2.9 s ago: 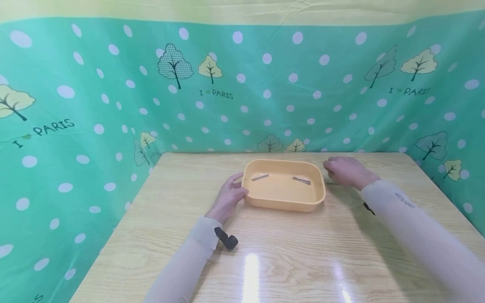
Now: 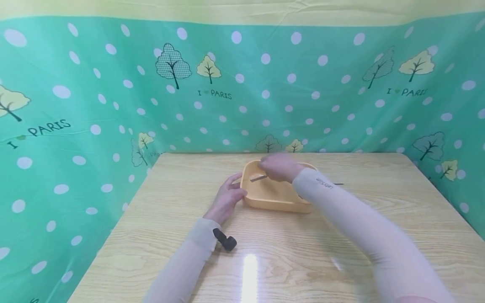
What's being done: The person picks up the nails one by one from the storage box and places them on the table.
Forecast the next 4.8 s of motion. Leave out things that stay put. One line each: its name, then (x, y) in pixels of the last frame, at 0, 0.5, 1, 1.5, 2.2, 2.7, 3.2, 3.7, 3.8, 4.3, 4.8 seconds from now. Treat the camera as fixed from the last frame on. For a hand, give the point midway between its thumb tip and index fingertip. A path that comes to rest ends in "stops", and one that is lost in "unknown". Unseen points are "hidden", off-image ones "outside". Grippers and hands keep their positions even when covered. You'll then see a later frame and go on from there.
dark metal nail: (258, 178) (258, 178) hidden hidden hidden (256, 179) (258, 176) (263, 172) (264, 172) (273, 171) (285, 169)
right hand: (264, 173) (253, 179) (246, 178) (250, 184) (251, 182) (248, 183) (253, 179) (264, 177) (266, 176) (274, 172) (284, 171)

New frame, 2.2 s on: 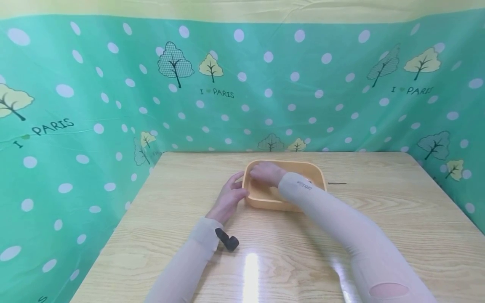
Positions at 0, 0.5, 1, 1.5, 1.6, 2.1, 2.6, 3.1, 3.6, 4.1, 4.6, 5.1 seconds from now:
dark metal nail: hidden (259, 178) (260, 176) (266, 172) (267, 172) (276, 170) (287, 169) (299, 170) (314, 170) (325, 171) (331, 175) (333, 180)
right hand: (254, 181) (251, 182) (255, 178) (267, 176) (268, 175) (276, 171) (286, 170) (298, 173) (313, 172) (323, 174) (331, 177) (330, 183)

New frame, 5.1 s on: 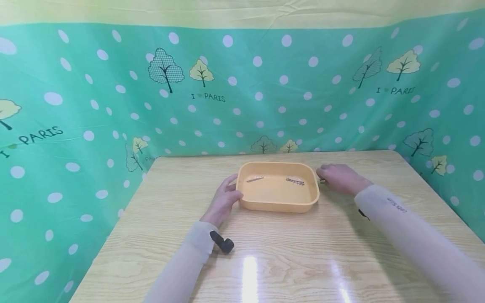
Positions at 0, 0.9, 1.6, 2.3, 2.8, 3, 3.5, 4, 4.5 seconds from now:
right hand: (322, 182) (323, 187) (324, 187) (323, 187) (322, 185) (322, 182) (317, 174) (308, 166) (295, 163)

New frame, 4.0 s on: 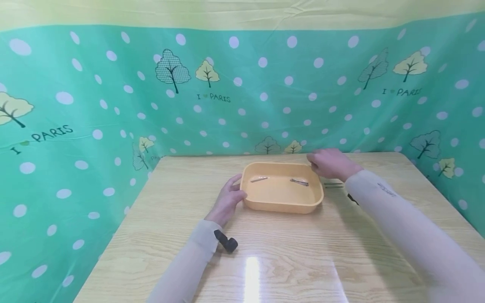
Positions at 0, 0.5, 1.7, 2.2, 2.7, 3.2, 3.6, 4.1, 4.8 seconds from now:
right hand: (313, 167) (299, 163) (266, 171) (260, 177) (256, 182) (249, 182) (251, 183) (251, 183) (250, 176)

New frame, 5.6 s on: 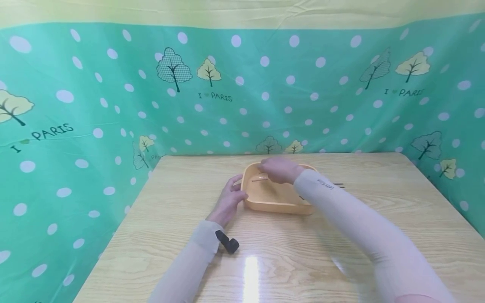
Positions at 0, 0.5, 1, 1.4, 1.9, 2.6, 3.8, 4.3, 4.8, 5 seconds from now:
dark metal nail: (264, 173) (271, 171) (280, 170) (290, 171) (303, 174) (322, 174) (336, 189) stops
right hand: (263, 174) (271, 172) (280, 171) (289, 175) (305, 177) (325, 178) (334, 191) stops

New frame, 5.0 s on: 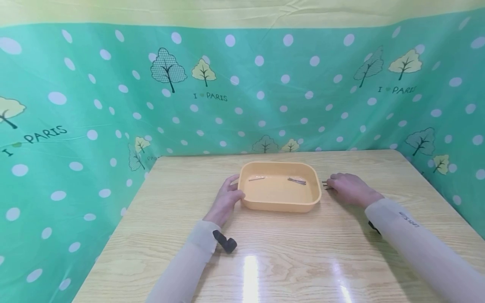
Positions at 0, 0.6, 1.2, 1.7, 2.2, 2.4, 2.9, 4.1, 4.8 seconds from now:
right hand: (329, 191) (329, 185) (314, 172) (303, 169) (291, 168) (284, 168) (277, 168) (257, 176) (246, 179)

